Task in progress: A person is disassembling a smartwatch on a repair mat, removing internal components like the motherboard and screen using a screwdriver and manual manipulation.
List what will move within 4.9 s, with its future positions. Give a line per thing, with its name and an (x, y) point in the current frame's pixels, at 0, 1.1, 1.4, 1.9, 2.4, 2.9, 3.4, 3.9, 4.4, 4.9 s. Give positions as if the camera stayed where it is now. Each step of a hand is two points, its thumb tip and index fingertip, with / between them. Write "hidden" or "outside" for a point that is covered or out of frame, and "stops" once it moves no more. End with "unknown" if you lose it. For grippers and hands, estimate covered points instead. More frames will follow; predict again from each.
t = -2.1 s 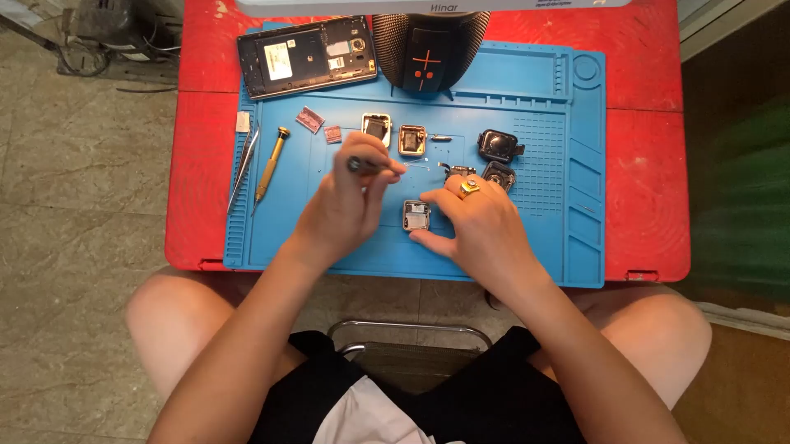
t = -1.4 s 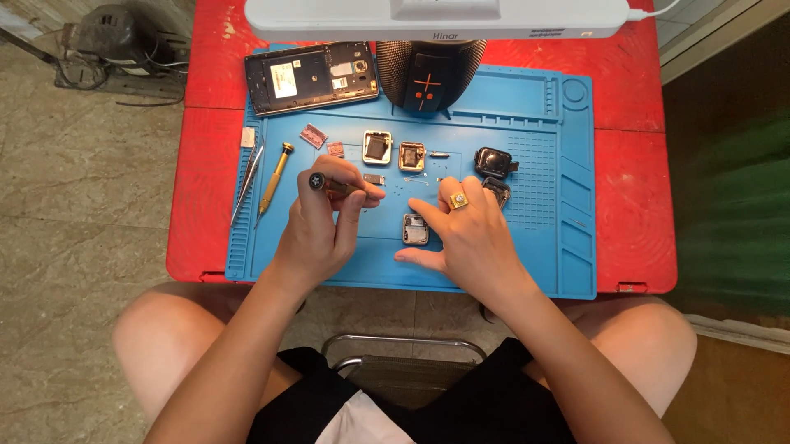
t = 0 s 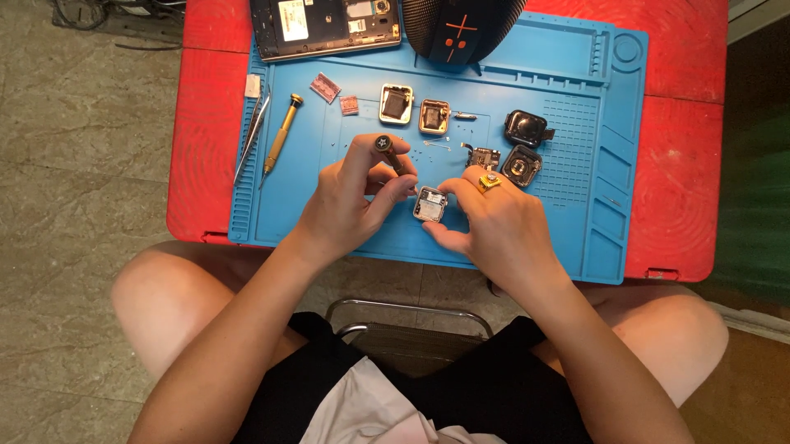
left hand: (409, 177)/(406, 149) (405, 175)/(397, 151) (403, 173)/(394, 154) (419, 190)/(427, 174) (422, 195)/(436, 179) (418, 195)/(445, 181) (428, 193)/(466, 200) (431, 194)/(467, 198) (429, 194)/(462, 196) (434, 195)/(468, 199)
right hand: (434, 220)/(444, 195) (439, 220)/(448, 197) (428, 213)/(443, 196) (428, 212)/(443, 197) (430, 211)/(444, 198) (429, 210)/(449, 204) (437, 208)/(459, 209) stops

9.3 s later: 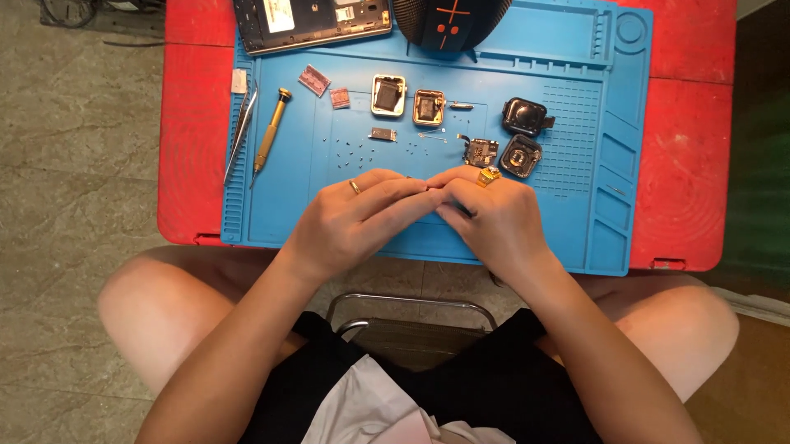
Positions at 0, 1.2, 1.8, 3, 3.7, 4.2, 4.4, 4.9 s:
left hand: (416, 190)/(445, 192) (410, 190)/(424, 179) (407, 187)/(435, 172) (423, 187)/(449, 186) (427, 190)/(455, 195) (416, 188)/(450, 187) (420, 186)/(458, 192) (420, 184)/(452, 182)

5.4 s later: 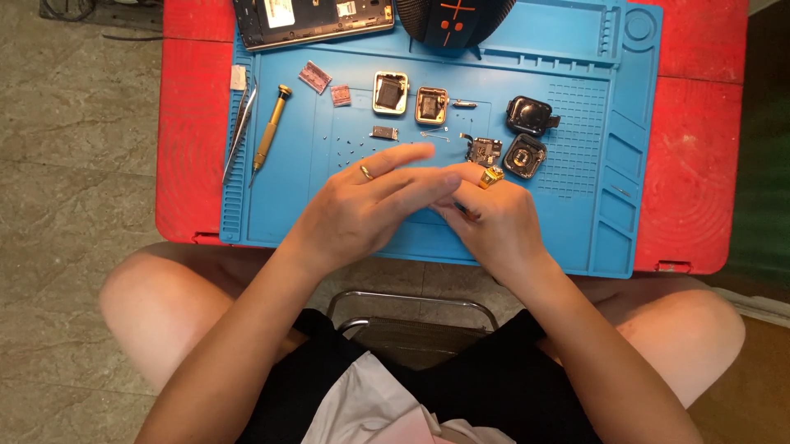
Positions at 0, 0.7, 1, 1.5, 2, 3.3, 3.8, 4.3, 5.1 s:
brass precision screwdriver with star-marked cap: hidden hidden hidden hidden hidden (386, 175) (378, 189) (385, 190) hidden
open silver smartwatch casing with internals: hidden hidden hidden hidden (431, 190) (414, 204) (430, 211) (434, 181) (428, 197)
left hand: (421, 186)/(455, 180) (423, 178)/(459, 171) (426, 182)/(454, 175) (424, 183)/(452, 162) (431, 184)/(455, 155) (393, 170)/(394, 136) (400, 204)/(419, 210) (397, 186)/(408, 210) (414, 216)/(393, 227)
right hand: (433, 192)/(443, 202) (433, 193)/(445, 207) (435, 196)/(444, 206) (433, 195)/(444, 205) (434, 196)/(447, 204) (429, 217)/(415, 175) (428, 237)/(433, 176) (462, 178)/(428, 157) (450, 194)/(423, 174)

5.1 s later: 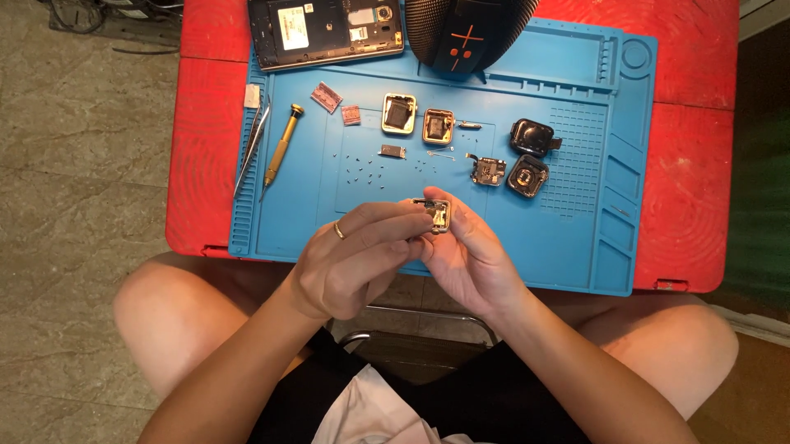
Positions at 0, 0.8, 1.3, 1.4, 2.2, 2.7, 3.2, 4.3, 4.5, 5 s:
brass precision screwdriver with star-marked cap: hidden hidden hidden hidden (418, 245) (411, 237) (412, 242) (378, 212) (372, 207) (394, 148)
open silver smartwatch casing with internals: (432, 215) (429, 207) (433, 204) (436, 199) (432, 208) (430, 206) (431, 208) (432, 211) (435, 207) (506, 178)
left hand: (424, 236)/(405, 248) (436, 238)/(449, 255) (436, 218)/(454, 244) (438, 225)/(464, 245) (436, 224)/(457, 255) (427, 214)/(448, 240) (430, 214)/(450, 243) (412, 216)/(430, 228) (398, 207)/(343, 157) (412, 166)/(401, 148)
right hand: (454, 212)/(427, 192) (453, 209)/(430, 186) (457, 205)/(435, 183) (457, 205)/(435, 185) (452, 210)/(430, 189) (455, 207)/(432, 185) (457, 208)/(434, 186) (455, 209)/(433, 190) (462, 205)/(435, 186) (539, 168)/(515, 154)

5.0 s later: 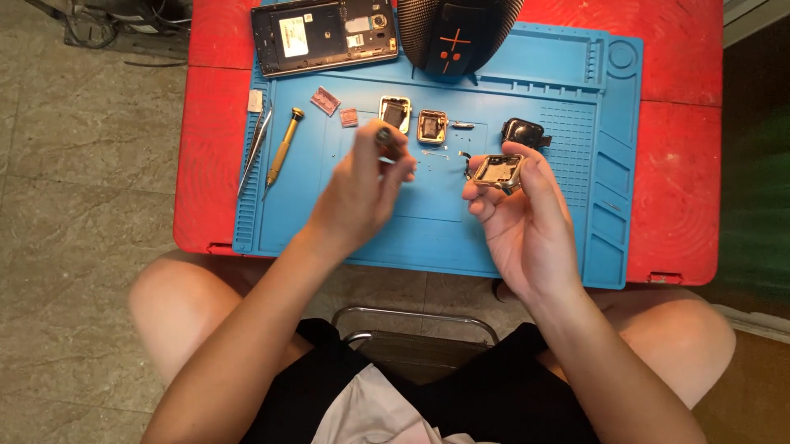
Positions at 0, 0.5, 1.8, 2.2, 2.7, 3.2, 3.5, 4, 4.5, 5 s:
brass precision screwdriver with star-marked cap: (390, 146) (410, 159) hidden hidden hidden (412, 212) (404, 213) (355, 137) (392, 152) (360, 145)
open silver smartwatch casing with internals: (497, 171) (503, 170) (440, 208) (443, 203) (442, 204) (440, 206) (440, 206) (499, 174) stops
left hand: (407, 162)/(397, 145) (426, 161)/(416, 152) (423, 214)/(407, 218) (428, 209)/(430, 219) (428, 207)/(420, 231) (419, 211)/(407, 219) (415, 212)/(403, 212) (376, 138)/(352, 121) (413, 159)/(406, 153) (382, 147)/(377, 141)
right hand: (527, 161)/(506, 149) (535, 164)/(511, 149) (460, 207)/(430, 181) (464, 202)/(436, 176) (465, 205)/(434, 179) (465, 205)/(431, 179) (465, 205)/(433, 178) (527, 166)/(505, 149) stops

